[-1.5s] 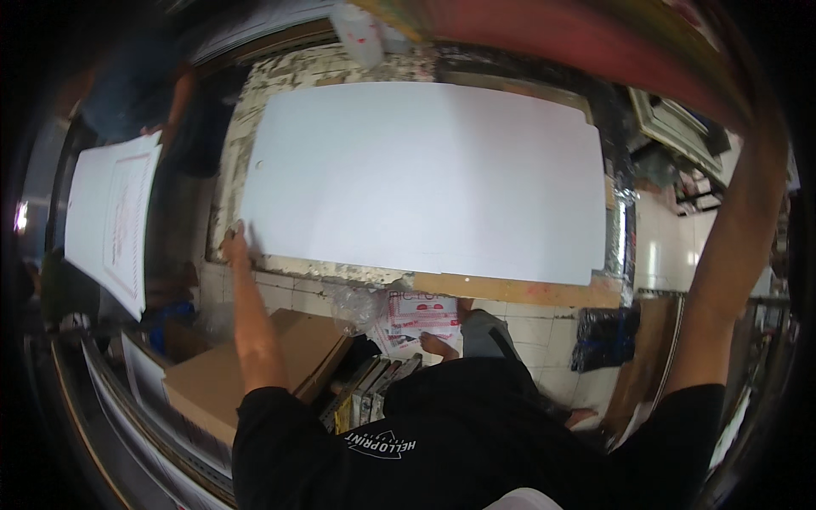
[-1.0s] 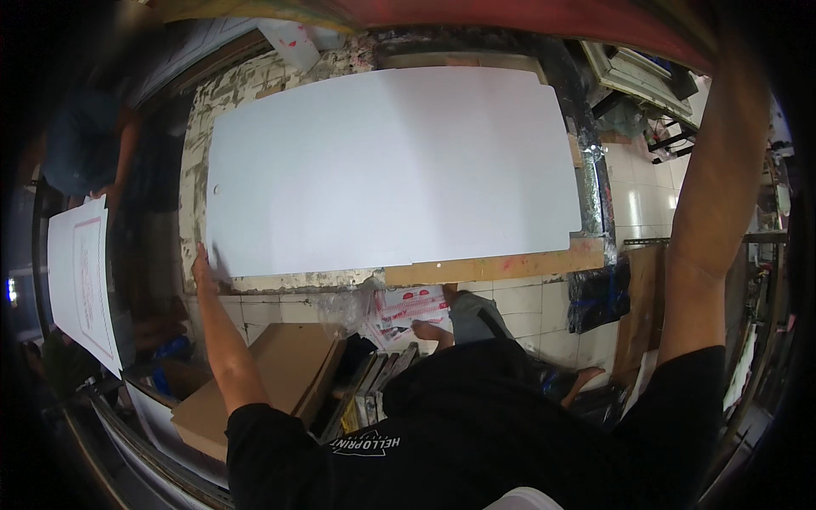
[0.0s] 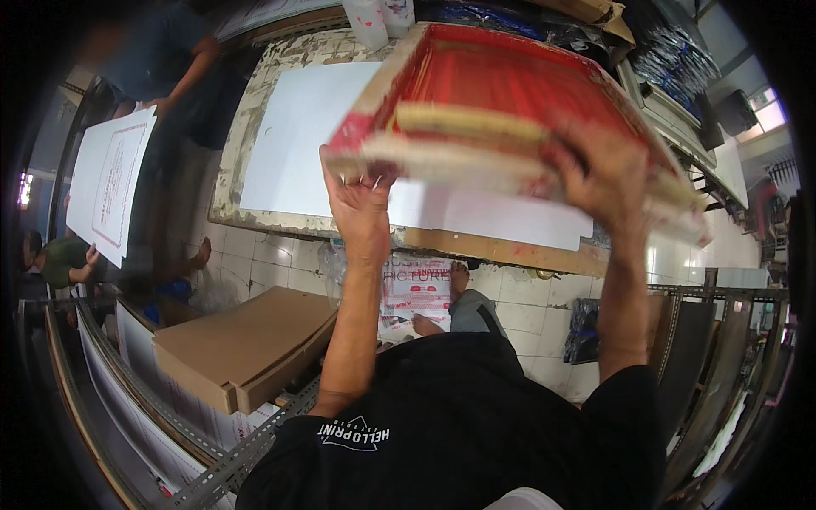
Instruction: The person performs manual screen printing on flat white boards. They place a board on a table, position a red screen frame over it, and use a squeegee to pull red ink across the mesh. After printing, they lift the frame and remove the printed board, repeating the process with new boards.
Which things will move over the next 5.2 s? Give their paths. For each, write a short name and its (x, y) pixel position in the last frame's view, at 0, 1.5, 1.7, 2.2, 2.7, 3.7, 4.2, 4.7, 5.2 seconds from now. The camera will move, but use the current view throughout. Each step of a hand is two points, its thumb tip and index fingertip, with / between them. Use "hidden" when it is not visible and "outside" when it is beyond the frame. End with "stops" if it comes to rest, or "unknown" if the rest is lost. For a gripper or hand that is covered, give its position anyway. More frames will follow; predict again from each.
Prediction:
wooden screen frame with red mesh: (510, 102) (488, 155) (496, 143) (500, 140) (493, 158) (502, 126) (536, 52) (564, 26) (549, 17)
wooden squeegee: (516, 130) (511, 85) (514, 163) (513, 185) (512, 74) (528, 159) (571, 31) hidden hidden
left hand: (384, 189)/(346, 158) (409, 266)/(381, 242) (412, 263)/(383, 237) (412, 263)/(383, 237) (409, 274)/(380, 252) (403, 251)/(369, 222) (361, 154)/(290, 116) (491, 285)/(486, 227) (419, 228)/(400, 214)
right hand: (546, 153)/(547, 114) (510, 92)/(504, 63) (514, 171)/(504, 136) (509, 193)/(502, 162) (510, 77)/(504, 51) (525, 164)/(512, 138) (553, 47)/(559, 7) outside outside

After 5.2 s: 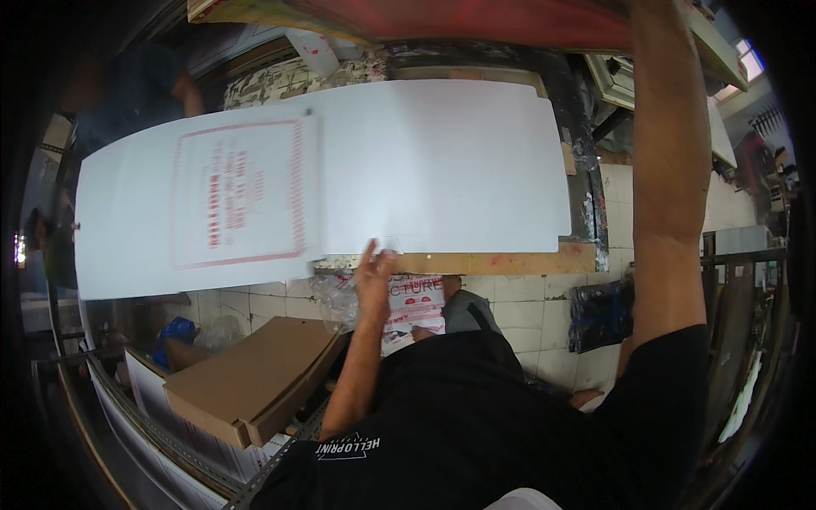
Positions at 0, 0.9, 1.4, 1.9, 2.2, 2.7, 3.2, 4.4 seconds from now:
wooden screen frame with red mesh: (472, 20) (470, 27) (458, 151) (460, 151) (459, 159) (460, 164) (462, 153) (464, 160)
wooden squeegee: hidden hidden (484, 221) (478, 213) (470, 130) (467, 91) (478, 238) (462, 67)
flat white board: (427, 168) (389, 174) (294, 179) stops
left hand: (391, 254)/(373, 241) (290, 240)/(290, 245) (377, 266)/(341, 239) (395, 284)/(361, 261) (393, 288)/(360, 267) (391, 286)/(360, 266) (393, 282)/(365, 266) (388, 295)/(357, 277)
right hand: outside outside (482, 219)/(467, 191) (478, 222)/(463, 191) (473, 136)/(457, 108) (467, 98)/(451, 67) (473, 248)/(458, 214) (457, 66)/(441, 52)

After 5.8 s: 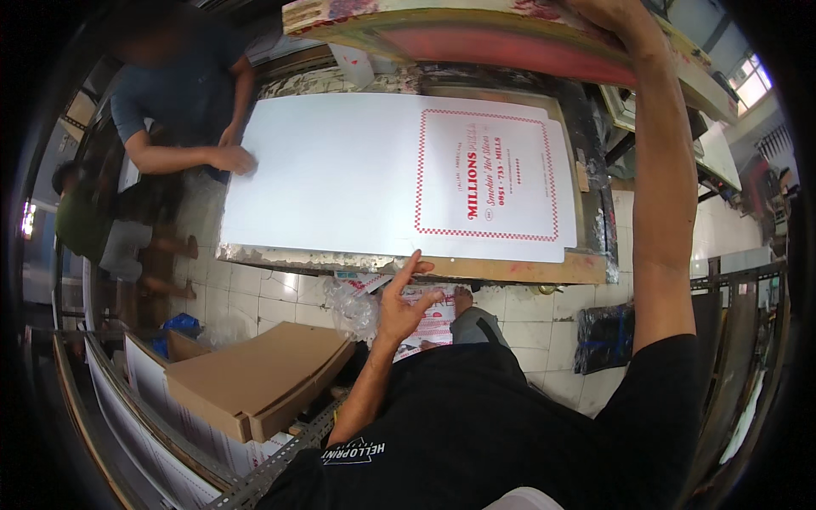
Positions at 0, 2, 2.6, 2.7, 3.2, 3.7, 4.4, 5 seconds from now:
wooden screen frame with red mesh: (510, 36) (515, 52) (482, 158) (484, 163) (483, 164) (480, 183) (486, 168) (482, 172)
wooden squeegee: (510, 5) hidden (508, 226) (503, 240) (499, 197) (494, 95) (499, 249) (496, 134)
flat white board: hidden (420, 185) (325, 181) stops
left hand: (440, 294)/(417, 249) (419, 200)/(391, 180) (408, 275)/(379, 247) (412, 282)/(381, 252) (416, 288)/(385, 261) (412, 295)/(383, 274) (413, 286)/(386, 262) (412, 292)/(384, 270)
right hand: outside outside (499, 225)/(491, 202) (491, 239)/(482, 216) (500, 206)/(485, 176) (491, 99)/(479, 72) (495, 259)/(480, 221) (499, 142)/(486, 113)

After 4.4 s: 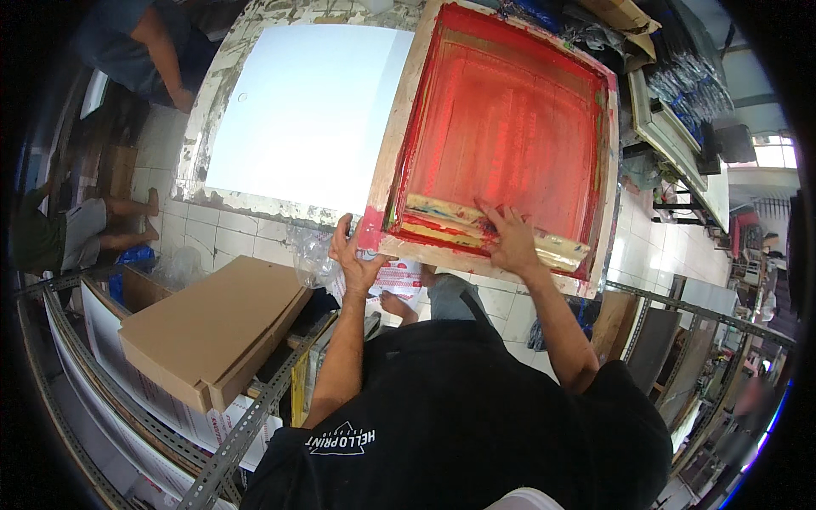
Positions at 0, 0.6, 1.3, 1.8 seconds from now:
wooden squeegee: (497, 233) (520, 104) (526, 45) (534, 144)
left hand: (394, 253)/(367, 221) (392, 260)/(363, 230) (386, 268)/(358, 239) (388, 260)/(357, 226)
right hand: (489, 242)/(484, 199) (520, 113)/(516, 79) (520, 44)/(510, 24) (528, 144)/(516, 117)

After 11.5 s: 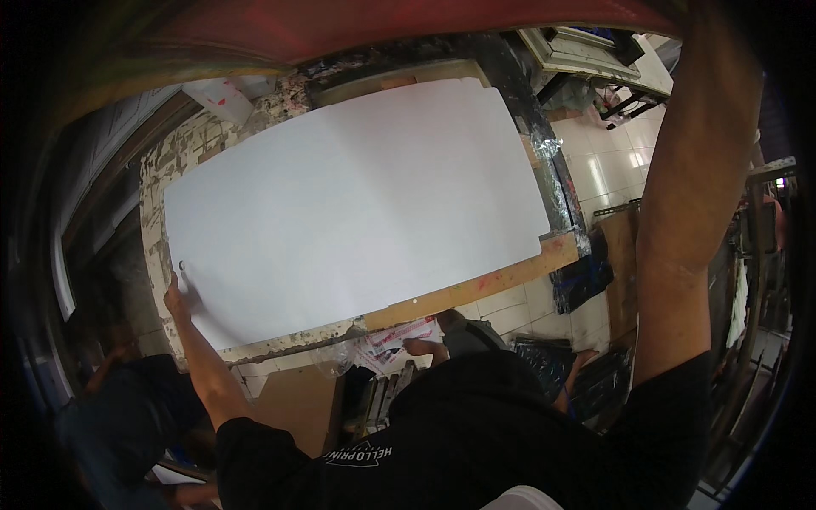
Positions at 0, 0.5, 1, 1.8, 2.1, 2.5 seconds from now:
wooden squeegee: hidden hidden hidden (484, 270) (427, 120) (389, 55)
flat white board: (357, 214) (356, 210) (343, 218) (239, 248) stops
left hand: (175, 267)/(178, 277) (354, 301)/(347, 259) (377, 301)/(354, 278) (363, 347)/(318, 324) (372, 351)/(348, 338) (375, 361)/(343, 345)

